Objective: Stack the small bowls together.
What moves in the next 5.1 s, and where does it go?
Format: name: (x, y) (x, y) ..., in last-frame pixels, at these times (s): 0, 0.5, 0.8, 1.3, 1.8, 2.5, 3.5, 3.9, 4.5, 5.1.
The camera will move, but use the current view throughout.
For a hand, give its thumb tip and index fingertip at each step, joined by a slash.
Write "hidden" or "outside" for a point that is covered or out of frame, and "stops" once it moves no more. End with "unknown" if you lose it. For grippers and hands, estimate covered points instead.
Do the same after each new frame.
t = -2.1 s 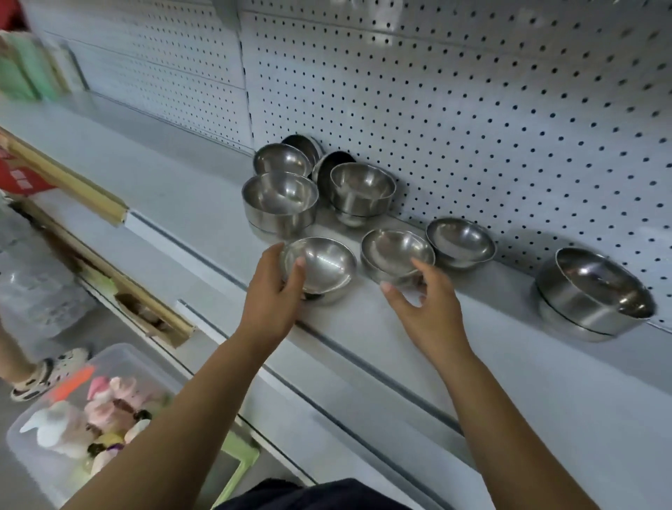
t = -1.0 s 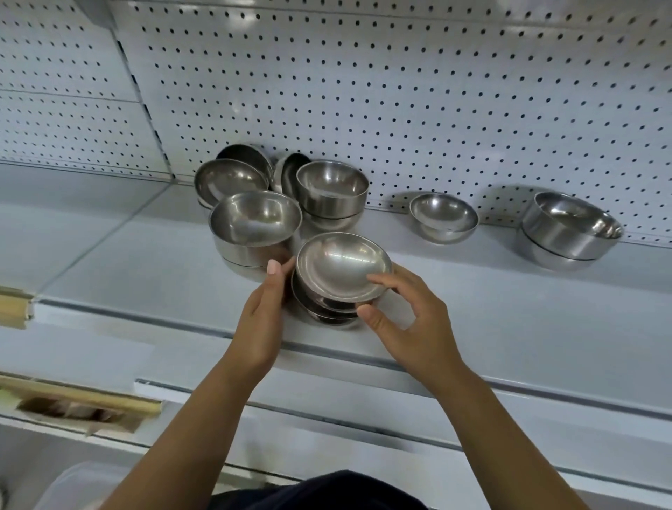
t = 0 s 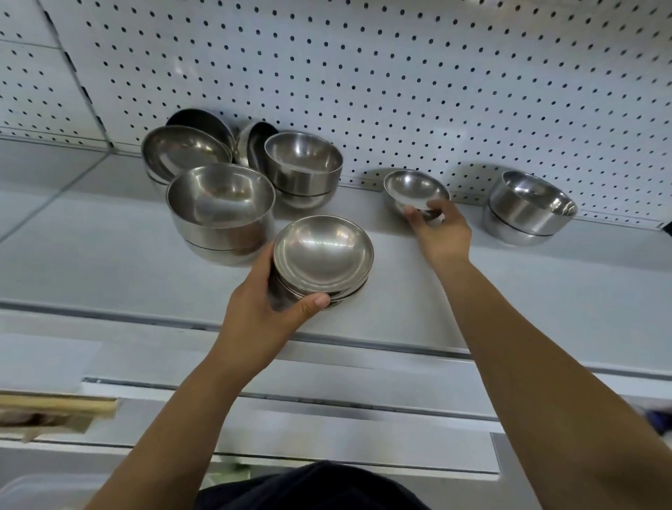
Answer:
small steel bowl: (318, 294) (320, 294) (316, 297) (320, 296) (318, 300) (315, 268) (314, 268) (315, 268) (322, 272) (322, 273)
small steel bowl: (322, 256) (324, 255) (318, 274) (321, 285) (320, 290) (319, 258) (317, 258) (317, 259) (322, 263) (324, 264)
small steel bowl: (416, 193) (399, 178) (333, 221) (326, 238) (326, 243) (325, 220) (326, 220) (326, 220) (324, 252) (326, 255)
small steel bowl: (253, 145) (253, 145) (253, 145) (253, 145) (253, 145) (253, 145) (271, 124) (268, 86) (333, 200) (333, 212)
left hand: (325, 298)/(297, 233) (327, 299)/(299, 236) (327, 296)/(299, 232) (317, 287)/(286, 234) (283, 286)/(260, 250) (257, 140)/(239, 129) (275, 128)/(251, 110) (257, 77)/(231, 57) (305, 156)/(306, 175) (295, 166)/(288, 189)
right hand: (407, 206)/(424, 204) (410, 208)/(420, 201) (356, 255)/(366, 234) (349, 276)/(354, 240) (324, 309)/(392, 225) (292, 285)/(366, 203) (295, 281)/(369, 205) (292, 283)/(364, 204) (293, 283)/(380, 201) (295, 284)/(382, 200)

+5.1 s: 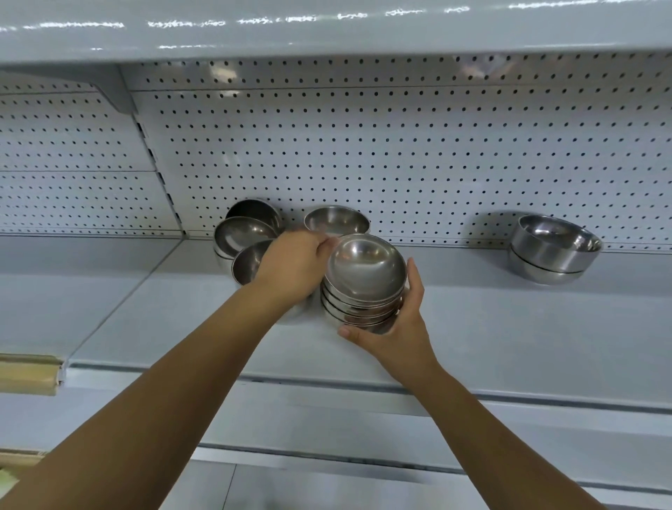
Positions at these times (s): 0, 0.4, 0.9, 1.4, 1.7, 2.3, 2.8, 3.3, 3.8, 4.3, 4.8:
small steel bowl: (359, 323) (358, 320) (357, 315) (357, 315) (357, 316) (358, 317) (358, 318) (359, 319) (361, 317) (359, 316) (403, 330)
small steel bowl: (360, 315) (358, 313) (357, 309) (357, 309) (357, 310) (359, 311) (359, 311) (359, 312) (361, 310) (360, 310) (405, 321)
small steel bowl: (361, 307) (359, 305) (358, 302) (358, 303) (358, 303) (359, 304) (360, 304) (360, 305) (361, 302) (360, 302) (407, 313)
small steel bowl: (364, 269) (361, 268) (359, 267) (359, 268) (359, 267) (361, 284) (361, 296) (361, 297) (362, 294) (361, 294) (409, 305)
small steel bowl: (244, 233) (244, 233) (238, 229) (235, 219) (235, 186) (341, 220) (362, 251) (363, 255) (362, 253) (357, 252) (418, 260)
left hand: (330, 236)/(325, 254) (240, 213)/(235, 218) (228, 232)/(219, 252) (213, 225)/(212, 251) (214, 197)/(217, 222) (313, 214)/(310, 227) (326, 233)/(314, 259) (323, 240)/(314, 261) (363, 288)/(340, 237) (363, 288)/(340, 234) (396, 312)/(377, 238)
right hand: (337, 335)/(404, 256) (334, 325)/(404, 251) (332, 321)/(395, 250) (332, 320)/(394, 250) (332, 320)/(396, 250) (332, 322)/(401, 249) (337, 320)/(393, 254) (337, 318)/(394, 255) (338, 323)/(392, 255) (335, 328)/(388, 258) (381, 349)/(436, 270)

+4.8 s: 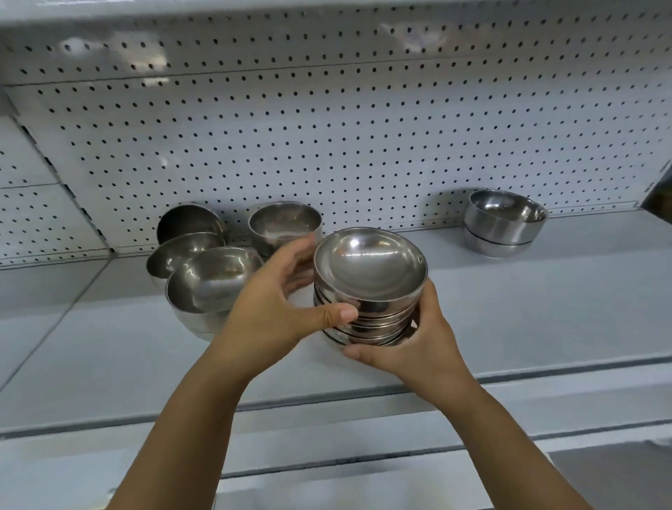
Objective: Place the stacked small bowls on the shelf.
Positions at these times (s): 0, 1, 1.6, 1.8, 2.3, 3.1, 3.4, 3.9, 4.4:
small steel bowl: (366, 335) outside hidden hidden hidden hidden outside outside outside
small steel bowl: (368, 326) outside hidden hidden hidden hidden outside outside outside
small steel bowl: (369, 318) outside hidden hidden hidden hidden outside outside outside
small steel bowl: (370, 308) outside hidden hidden hidden hidden outside outside outside
small steel bowl: (370, 267) outside hidden hidden hidden hidden outside outside outside
left hand: (356, 320)/(326, 238) outside unknown
right hand: (347, 358)/(395, 263) outside unknown

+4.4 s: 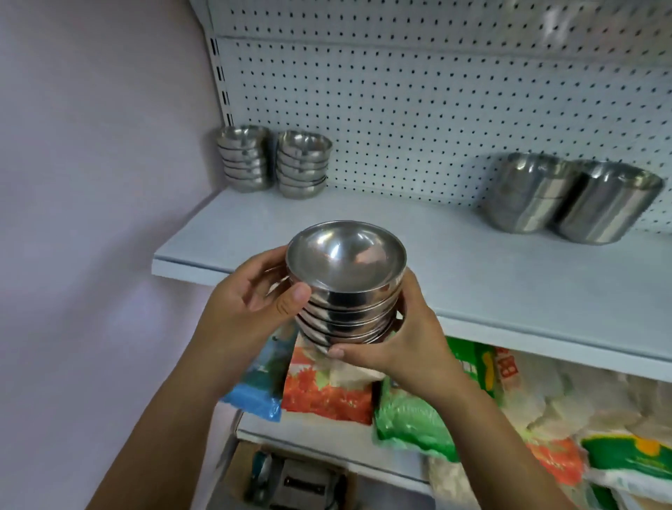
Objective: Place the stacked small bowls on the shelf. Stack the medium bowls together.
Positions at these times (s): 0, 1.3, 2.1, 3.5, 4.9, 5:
small steel bowl: (345, 339) (363, 202) (364, 192) hidden hidden hidden
small steel bowl: (345, 329) (364, 196) (365, 185) hidden hidden hidden
small steel bowl: (345, 319) (365, 191) (365, 180) hidden hidden hidden
small steel bowl: (345, 306) (366, 184) (366, 173) hidden hidden hidden
small steel bowl: (346, 260) (367, 165) (366, 154) hidden hidden hidden
left hand: (303, 294)/(298, 254) (327, 221)/(308, 217) (324, 231)/(310, 223) unknown
right hand: (334, 359)/(373, 262) (346, 208)/(384, 173) (344, 192)/(389, 162) outside unknown

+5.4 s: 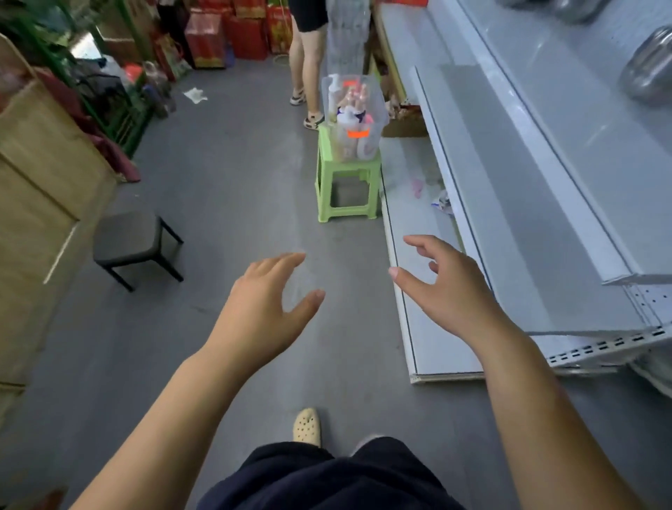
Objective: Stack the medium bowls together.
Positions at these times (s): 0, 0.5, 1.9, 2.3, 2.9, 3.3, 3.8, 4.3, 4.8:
small steel bowl: hidden hidden (502, 0) (502, 0) outside outside stops
left hand: (322, 289)/(303, 249) (422, 119)/(416, 95) outside outside outside outside outside outside outside
right hand: (393, 267)/(403, 234) (485, 125)/(504, 106) (506, 14)/(528, 13) outside outside outside outside outside outside

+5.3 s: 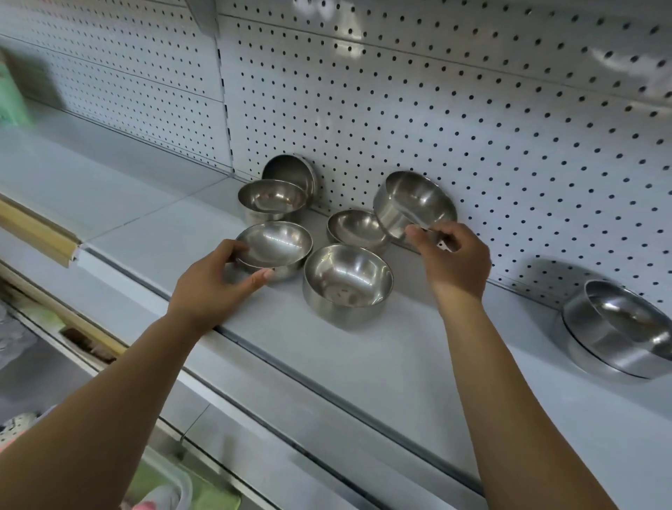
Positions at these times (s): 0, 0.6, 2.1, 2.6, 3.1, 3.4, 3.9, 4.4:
medium deep steel bowl: (414, 208) (435, 270) (436, 265) (438, 264) (436, 261) (431, 257) (405, 252) (405, 252)
small steel bowl: (273, 248) (272, 247) (360, 222) (362, 222) (365, 220) (366, 214) (390, 216) (448, 373)
small steel bowl: (357, 229) (357, 229) (357, 229) (362, 245) (363, 245) (361, 241) (367, 264) (417, 418)
left hand: (274, 270)/(250, 251) (269, 270)/(249, 262) (366, 219)/(339, 201) (337, 216)/(337, 229) (336, 225)/(335, 221) (336, 219)/(338, 214) (336, 217)/(343, 206) (394, 359)/(405, 343)
right hand: (410, 228)/(423, 232) (430, 287)/(445, 286) (418, 281)/(471, 264) (421, 283)/(471, 265) (419, 283)/(464, 263) (423, 283)/(471, 268) (462, 271)/(465, 263) (531, 396)/(504, 356)

